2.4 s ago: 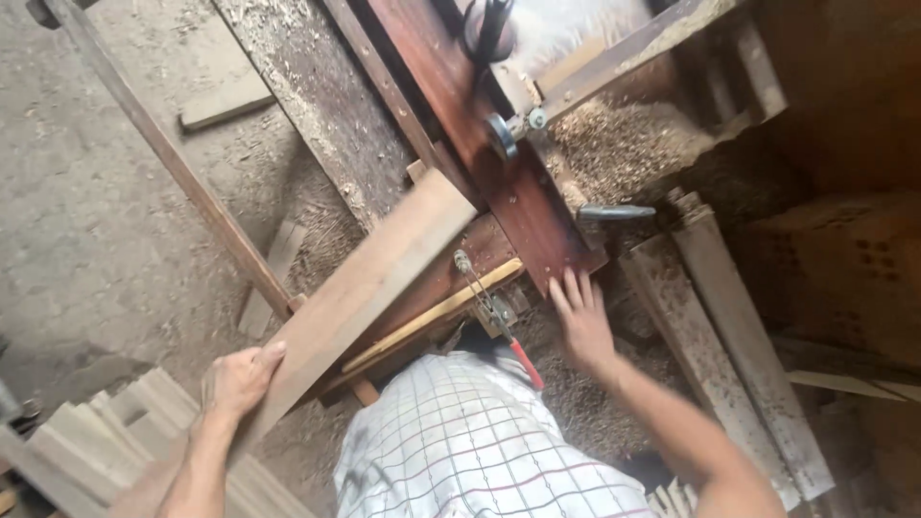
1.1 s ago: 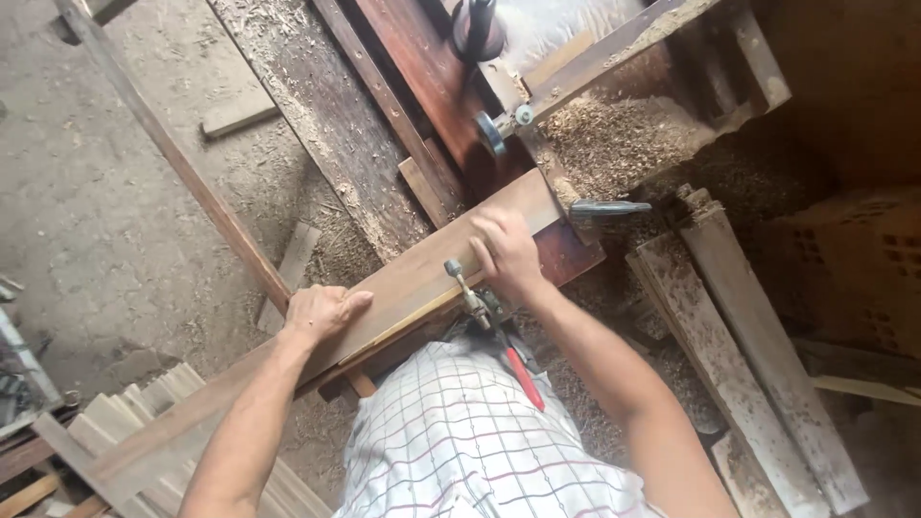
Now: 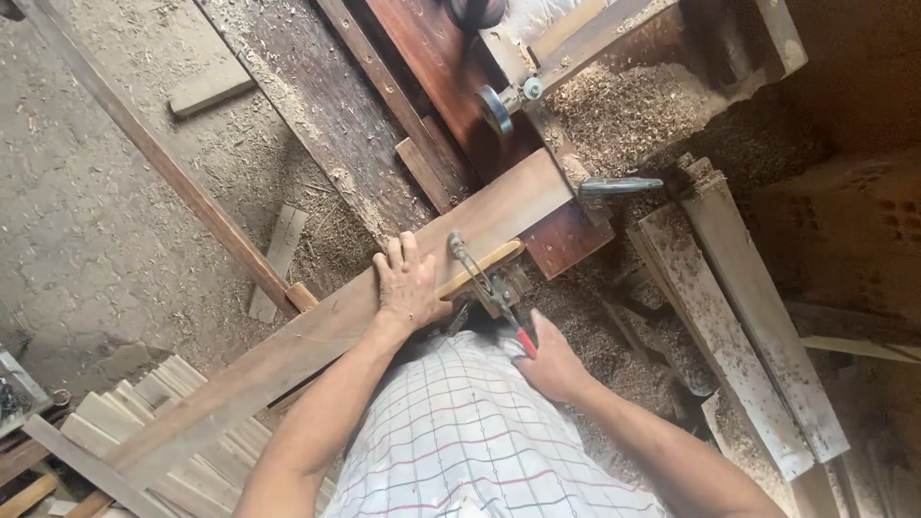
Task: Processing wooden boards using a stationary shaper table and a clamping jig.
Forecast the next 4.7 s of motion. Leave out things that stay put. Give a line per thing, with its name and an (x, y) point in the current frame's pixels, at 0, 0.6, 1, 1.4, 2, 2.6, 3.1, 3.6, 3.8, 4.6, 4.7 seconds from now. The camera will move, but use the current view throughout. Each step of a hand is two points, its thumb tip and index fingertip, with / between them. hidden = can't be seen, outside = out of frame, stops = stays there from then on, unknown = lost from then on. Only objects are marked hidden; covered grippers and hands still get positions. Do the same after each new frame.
long wooden board: (338, 324) (325, 327) (311, 269) (288, 222) (256, 208) (250, 193) (243, 177) (244, 161) (243, 159) (202, 145) (194, 130)
sliding wooden jig: (410, 299) (410, 299) (371, 265) (348, 238) (340, 233) (334, 222) (325, 207) (319, 199) (316, 196) (296, 135) (287, 124)
red-handled toggle clamp: (497, 295) (485, 295) (462, 244) (432, 202) (420, 184) (412, 172) (406, 160) (403, 153) (399, 152) (389, 88) (391, 76)
left hand: (451, 308)/(425, 266) (428, 319)/(406, 276) (385, 278)/(363, 240) (353, 238)/(325, 201) (340, 226)/(313, 188) (336, 216)/(310, 181) (329, 205)/(304, 168) (327, 197)/(302, 159) (324, 193)/(301, 154) (318, 140)/(284, 95) (313, 123)/(283, 78)
right hand: (509, 363)/(526, 312) (514, 283)/(520, 273) (442, 179)/(437, 136) (400, 129)/(399, 83) (393, 119)/(392, 66) (388, 107)/(386, 57) (383, 91)/(381, 45) (376, 82)/(375, 37) (373, 81)/(372, 35) (381, 70)/(394, 52) (399, 102)/(408, 95)

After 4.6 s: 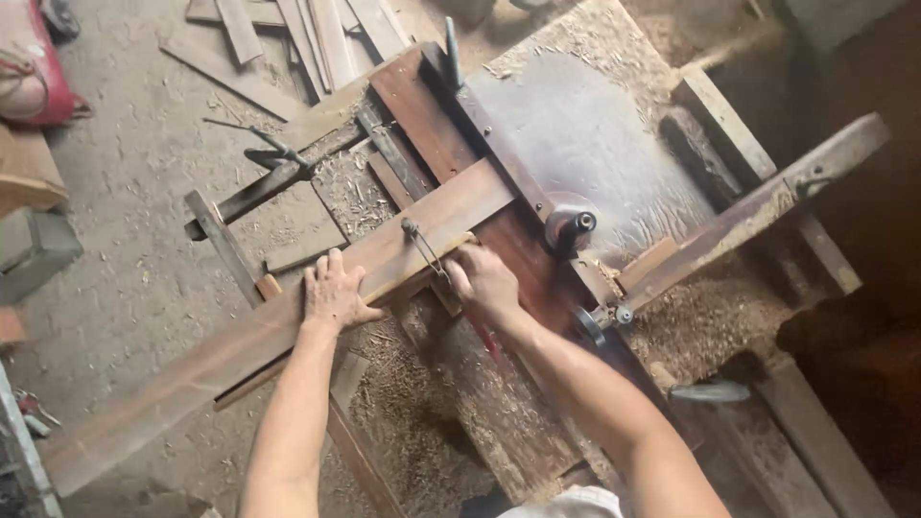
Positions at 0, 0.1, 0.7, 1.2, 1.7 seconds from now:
long wooden board: (285, 322) (281, 309) (266, 327) outside outside
sliding wooden jig: (360, 302) (353, 293) (367, 294) (452, 495) outside
red-handled toggle clamp: (452, 285) (455, 274) (455, 282) (550, 495) outside
left hand: (382, 317)/(360, 279) (380, 303)/(360, 264) (355, 283)/(317, 276) outside outside
right hand: (448, 272)/(458, 254) (460, 298)/(466, 287) (477, 314)/(467, 336) outside/(572, 512) outside

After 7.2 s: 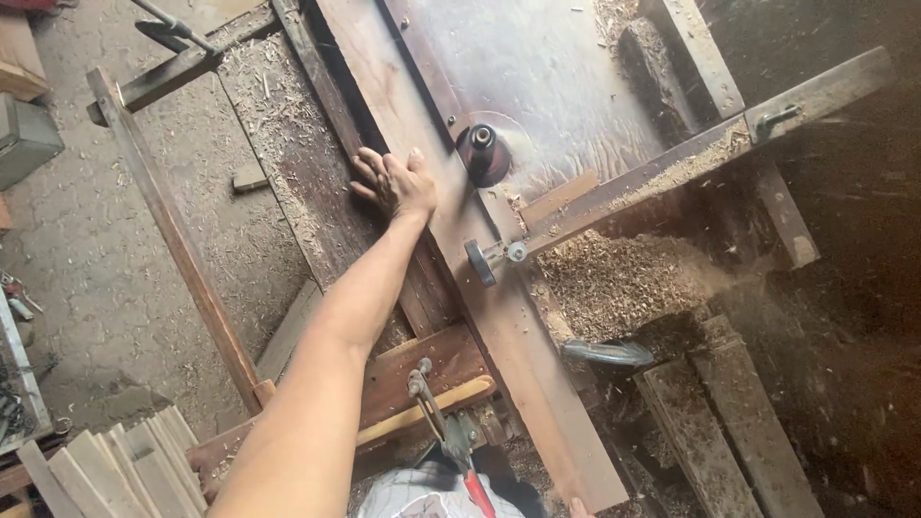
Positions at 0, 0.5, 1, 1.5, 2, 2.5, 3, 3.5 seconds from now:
long wooden board: (439, 194) (419, 157) (399, 123) (416, 139) (410, 120) (400, 102) (380, 106) (388, 106)
left hand: (417, 151)/(385, 157) (374, 69)/(355, 81) (361, 37)/(317, 34) (455, 226)/(423, 230) (430, 168)/(407, 171) (448, 199)/(422, 211) (421, 181)/(402, 193) (408, 159)/(394, 174)

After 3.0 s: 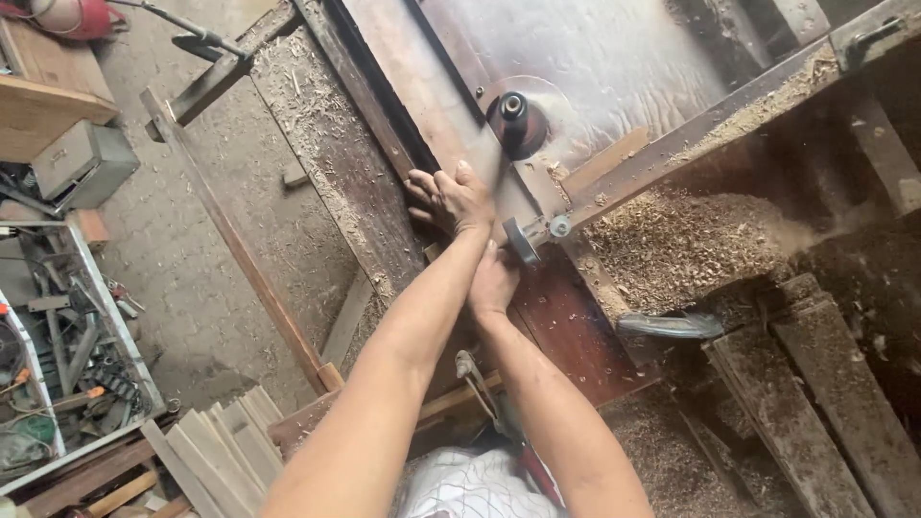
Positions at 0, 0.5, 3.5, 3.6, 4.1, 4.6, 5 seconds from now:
long wooden board: (784, 432) (784, 432) (784, 432) (784, 432) (784, 432) (792, 463) (782, 466)
sliding wooden jig: (410, 396) (410, 396) (380, 382) (387, 405) (419, 402) (380, 382) (380, 382)
red-handled toggle clamp: (501, 417) (501, 417) (474, 428) (493, 433) (528, 457) (525, 447) (525, 447)
left hand: (463, 161)/(444, 175) (448, 139)/(435, 156) (397, 349)/(382, 349) (404, 355)/(386, 359) (447, 358)/(413, 345) outside/(378, 516) outside
right hand: (485, 243)/(486, 253) (477, 215)/(470, 232) outside outside outside (769, 463)/(831, 443) (771, 483)/(807, 443)

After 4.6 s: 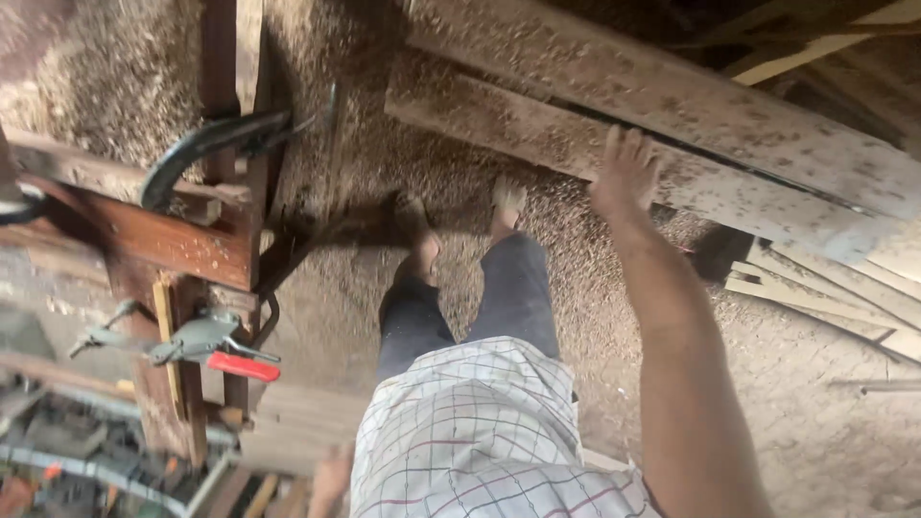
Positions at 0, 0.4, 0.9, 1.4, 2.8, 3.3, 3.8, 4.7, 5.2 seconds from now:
long wooden board: (619, 165) (602, 169) (640, 245) (380, 514) outside outside outside outside outside
red-handled toggle clamp: (190, 345) (190, 345) (190, 345) (190, 345) (190, 345) (244, 355) (280, 349) (280, 349) (291, 334)
left hand: (352, 441)/(340, 442) (387, 416)/(382, 417) (407, 401)/(409, 409) (415, 399)/(431, 379) (316, 515)/(341, 515) (252, 442)/(269, 452) (237, 332)/(243, 349) (282, 352)/(250, 337) (280, 350)/(247, 335)
right hand: (590, 184)/(619, 120) (608, 200)/(615, 136) (655, 211)/(662, 198) (498, 365)/(505, 350) (354, 430)/(346, 397) (295, 405)/(293, 354) (228, 307)/(219, 283) (199, 274)/(190, 259) (309, 404)/(321, 343)

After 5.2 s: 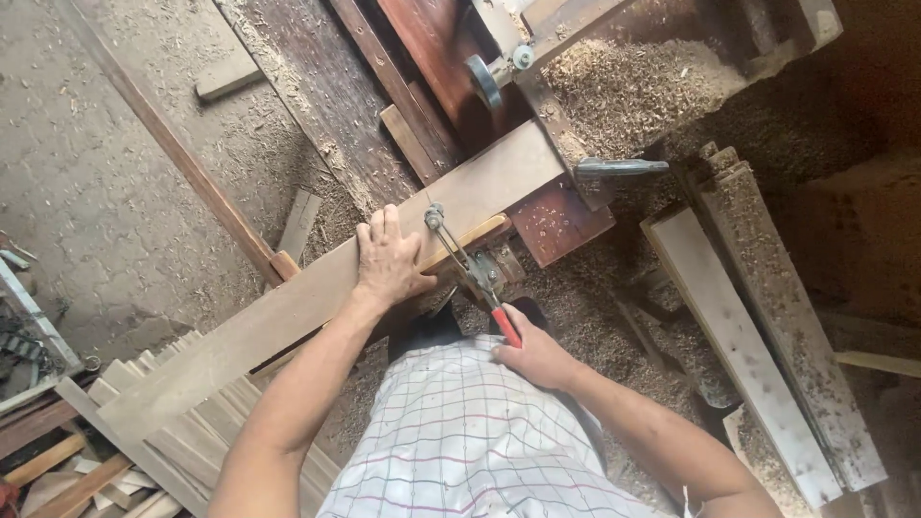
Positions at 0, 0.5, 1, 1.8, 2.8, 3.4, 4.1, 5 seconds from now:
long wooden board: (338, 281) (325, 285) (282, 240) (227, 171) (218, 151) (216, 135) (220, 139) (165, 104)
sliding wooden jig: (396, 281) (396, 281) (340, 225) (281, 160) (274, 135) (275, 121) (278, 123) (228, 76)
red-handled toggle clamp: (479, 278) (476, 274) (435, 228) (399, 168) (388, 154) (384, 146) (380, 143) (362, 57)
left hand: (434, 282)/(411, 247) (429, 282)/(401, 251) (336, 268)/(315, 225) (300, 215)/(277, 178) (289, 198)/(266, 164) (285, 186)/(263, 149) (284, 190)/(265, 151) (281, 99)/(248, 66)
right hand: (493, 356)/(504, 303) (491, 307)/(496, 292) (407, 161)/(404, 108) (365, 93)/(362, 42) (357, 70)/(354, 26) (355, 64)/(351, 18) (343, 59)/(339, 14) (354, 67)/(368, 80)

